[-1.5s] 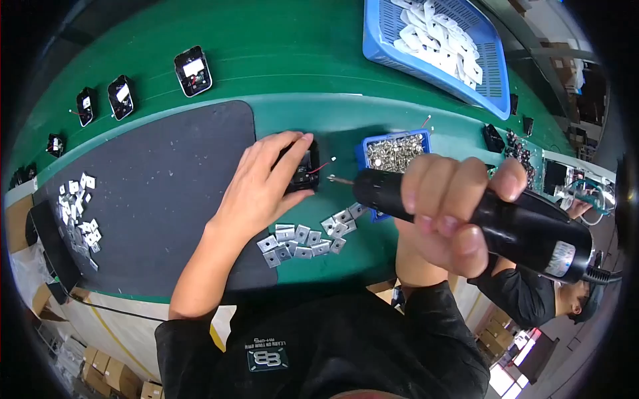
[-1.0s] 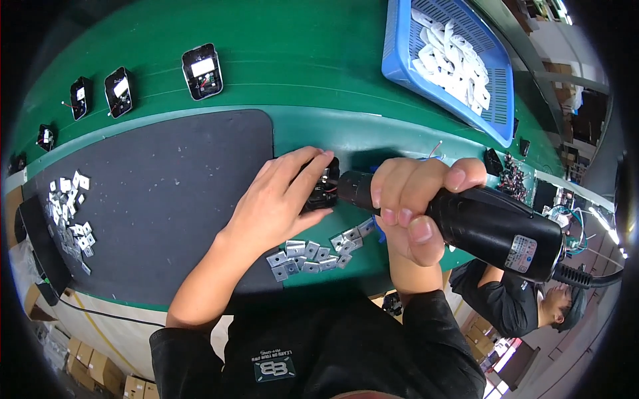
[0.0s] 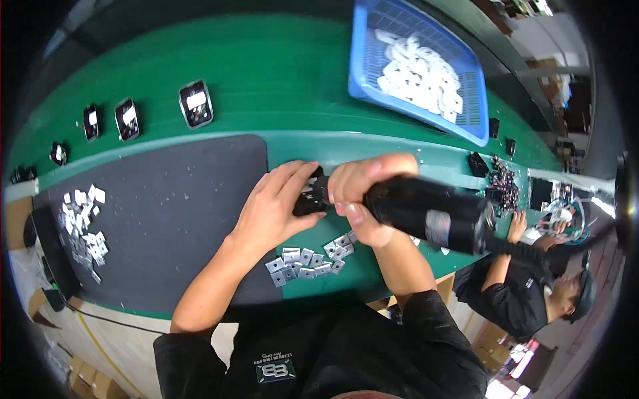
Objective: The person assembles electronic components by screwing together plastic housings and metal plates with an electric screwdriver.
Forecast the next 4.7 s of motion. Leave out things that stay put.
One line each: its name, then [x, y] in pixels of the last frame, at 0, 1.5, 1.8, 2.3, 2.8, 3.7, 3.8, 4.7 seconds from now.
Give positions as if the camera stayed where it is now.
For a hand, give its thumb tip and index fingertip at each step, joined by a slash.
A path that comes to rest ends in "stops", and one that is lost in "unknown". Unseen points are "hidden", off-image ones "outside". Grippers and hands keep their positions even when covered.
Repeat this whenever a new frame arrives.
black electric screwdriver: [404, 204] [534, 227] [518, 228] [535, 251] [488, 209] [517, 253] [517, 252] [512, 265]
blue basket of white parts: [419, 70] [114, 35] [124, 35] stops
black plastic housing: [310, 193] [266, 92] stops
small square metal plate: hidden hidden hidden [276, 234] [302, 225] hidden hidden hidden
left hand: [315, 214]/[314, 165] [69, 100]/[65, 88] [176, 135]/[184, 113] [274, 240]/[272, 233] [299, 228]/[309, 217] [385, 216]/[391, 206] [390, 217]/[397, 205] [394, 238]/[403, 229]
right hand: [340, 210]/[375, 170] [545, 248]/[574, 198] [543, 263]/[568, 223] [544, 281]/[574, 238] [447, 191]/[475, 170] [515, 270]/[539, 219] [515, 269]/[539, 217] [522, 298]/[553, 259]

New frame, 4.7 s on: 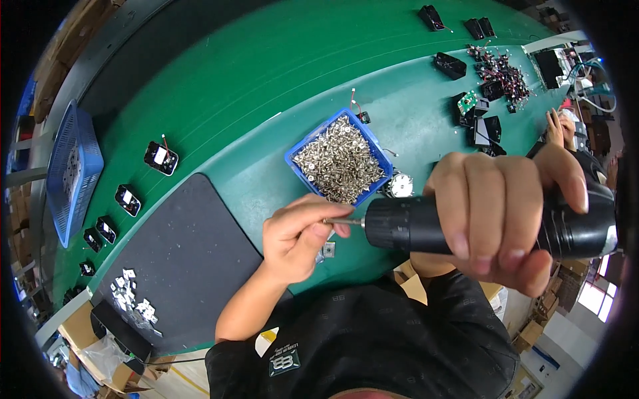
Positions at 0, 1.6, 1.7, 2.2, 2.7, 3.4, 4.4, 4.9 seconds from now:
black electric screwdriver: [494, 223] [518, 290] [519, 286] [532, 195] [512, 82] [435, 67] [281, 178] [276, 182]
black plastic housing: [430, 18] [430, 18] [430, 18] [430, 18] [426, 15] [256, 182] [256, 195] [257, 193]
small square metal plate: hidden [419, 5] [418, 1] [404, 8] [406, 13] [251, 178] [262, 188] [260, 187]
left hand: [330, 224]/[345, 205] [415, 5]/[409, 4] [415, 3]/[408, 0] [402, 9]/[390, 5] [406, 13]/[393, 4] [247, 177]/[243, 158] [283, 213]/[257, 163] [281, 213]/[258, 163]
right hand: [530, 283]/[580, 187] [513, 333]/[521, 291] [527, 327]/[529, 292] [570, 243]/[559, 216] [513, 219]/[488, 153] [406, 162]/[379, 84] [252, 188]/[277, 109] [251, 192]/[273, 146]

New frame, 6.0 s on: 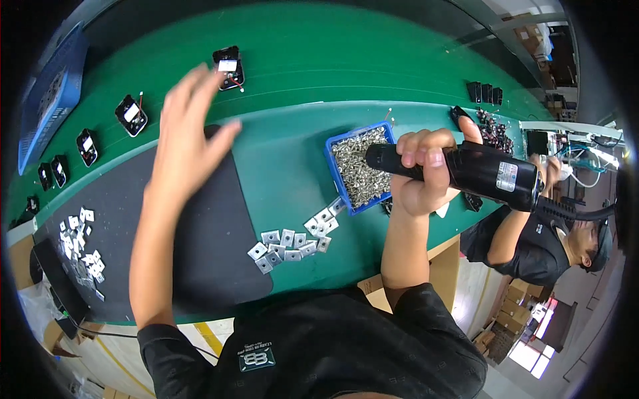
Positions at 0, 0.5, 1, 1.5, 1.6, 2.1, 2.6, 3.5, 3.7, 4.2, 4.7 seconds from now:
black electric screwdriver: [459, 168] [486, 164] [496, 113] [472, 287] [483, 284] [475, 222] [489, 214] [530, 156] [537, 189] [521, 193] [519, 191]
black plastic housing: [474, 92] [474, 92] [474, 92] [474, 92] [474, 92] [474, 92] [452, 81] [310, 75] stops
small square metal plate: hidden [268, 245] [267, 191] [434, 78] [455, 80] [455, 80] [449, 76] [308, 73] stops
left hand: [231, 129]/[223, 79] [264, 245]/[261, 236] [271, 196]/[268, 191] [437, 82]/[430, 75] [456, 85]/[450, 78] [456, 81]/[453, 73] [446, 73]/[445, 64] [351, 125]/[368, 99] [373, 199]/[391, 164] [381, 196]/[384, 186] [380, 194]/[385, 181]
right hand: [434, 153]/[471, 117] [481, 161]/[499, 107] [450, 110]/[460, 66] [459, 309]/[469, 257] [484, 314]/[478, 285] [529, 270]/[531, 245] [530, 265]/[531, 239] [506, 156]/[501, 106] [542, 208]/[547, 143] [541, 230]/[556, 165] [534, 228]/[551, 164]

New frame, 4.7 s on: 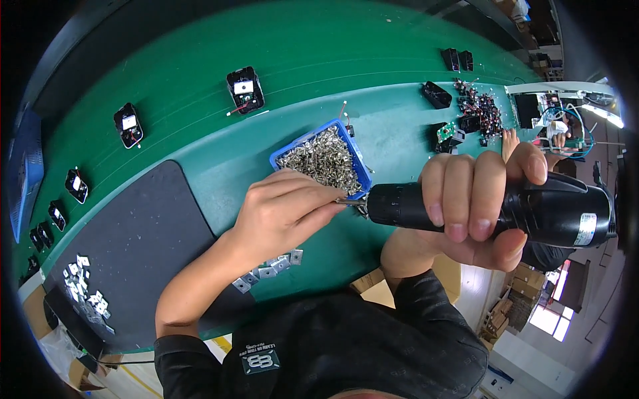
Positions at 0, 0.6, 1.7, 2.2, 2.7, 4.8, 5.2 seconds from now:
black electric screwdriver: [494, 209] [492, 212] [486, 221] [472, 215] [469, 236] [453, 162] [493, 217]
black plastic housing: [245, 90] [245, 90] [313, 183] [317, 195] [325, 206] hidden [166, 117]
small square metal plate: [244, 87] [244, 87] [312, 172] [316, 182] hidden hidden hidden
small square metal plate: hidden hidden hidden hidden hidden [314, 75] [420, 56]
left hand: [335, 209]/[337, 195] [334, 207]/[335, 196] [314, 203]/[323, 136] [320, 214]/[332, 146] [332, 225]/[343, 164] [312, 77]/[304, 72] [418, 57]/[412, 51]
right hand: [516, 260]/[544, 165] [507, 279]/[551, 193] [501, 285]/[556, 203] [484, 268]/[536, 190] [459, 291]/[505, 255] [434, 216]/[455, 124] [473, 242]/[487, 187]

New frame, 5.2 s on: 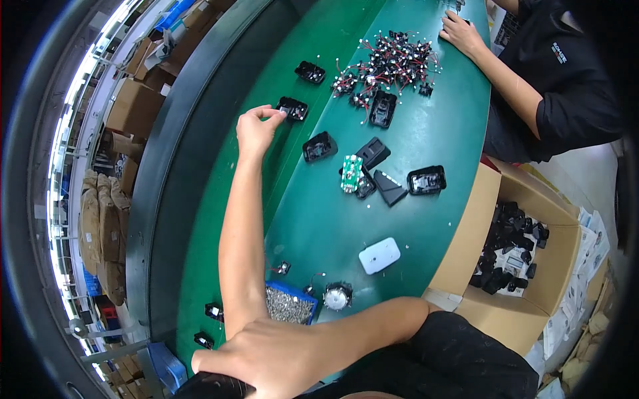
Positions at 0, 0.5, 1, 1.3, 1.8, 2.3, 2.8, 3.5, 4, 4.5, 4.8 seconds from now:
black electric screwdriver: [215, 387] [213, 379] [212, 370] [201, 355] [202, 333] [204, 365] [225, 376] [217, 358] [224, 343] [229, 347] [225, 348]
black plastic housing: [293, 109] [293, 109] [250, 145] [252, 226] [268, 338] [248, 345] [248, 345] [265, 335] stops
small square metal plate: [283, 112] [288, 105] [253, 141] [254, 216] [268, 334] [251, 344] [251, 344] [265, 332] stops
left hand: [282, 115]/[276, 114] [288, 107]/[282, 108] [248, 146]/[244, 134] [225, 307]/[219, 296] [268, 335]/[251, 322] [286, 349]/[273, 341] [284, 370]/[272, 358] [299, 344]/[254, 320] [288, 333]/[255, 316] stops
right hand: [238, 392]/[210, 372] [236, 395]/[196, 366] [233, 386]/[208, 363] [229, 362]/[196, 332] [207, 354]/[185, 305] [207, 382]/[172, 341] outside/[185, 378] [221, 366]/[205, 336] [227, 346]/[214, 324] [240, 347]/[224, 338] [235, 352]/[221, 339]

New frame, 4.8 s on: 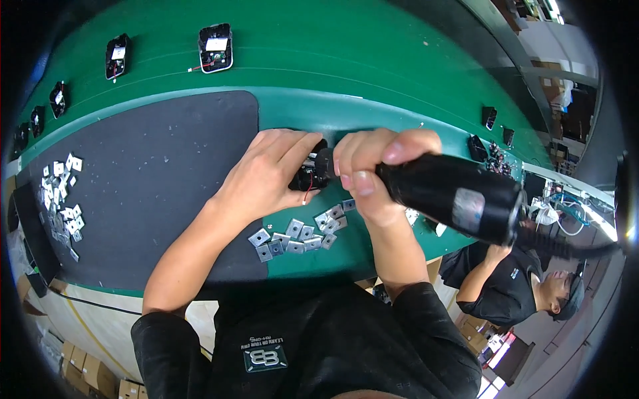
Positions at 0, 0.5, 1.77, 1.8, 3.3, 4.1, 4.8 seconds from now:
black electric screwdriver: [424, 188] [503, 211] [524, 165] [517, 159] [528, 269] [528, 182] [539, 201]
black plastic housing: [310, 166] [308, 70] [299, 45] stops
black plastic housing: [489, 118] [489, 118] [489, 118] [489, 118] [476, 105] [317, 196] [322, 193]
small square metal plate: [310, 160] [309, 66] [298, 42] stops
small square metal plate: hidden hidden [330, 195] [328, 186] [471, 98] [300, 184] hidden
left hand: [310, 193]/[319, 135] [307, 94]/[318, 45] [324, 201]/[322, 192] [319, 193]/[317, 184] [470, 99]/[471, 85] [296, 186]/[307, 154] [394, 174]/[395, 168]
right hand: [347, 178]/[396, 151] [499, 202]/[525, 177] [514, 173]/[514, 142] [507, 163]/[504, 134] [522, 296]/[538, 269] [495, 204]/[510, 165] [502, 220]/[523, 181]

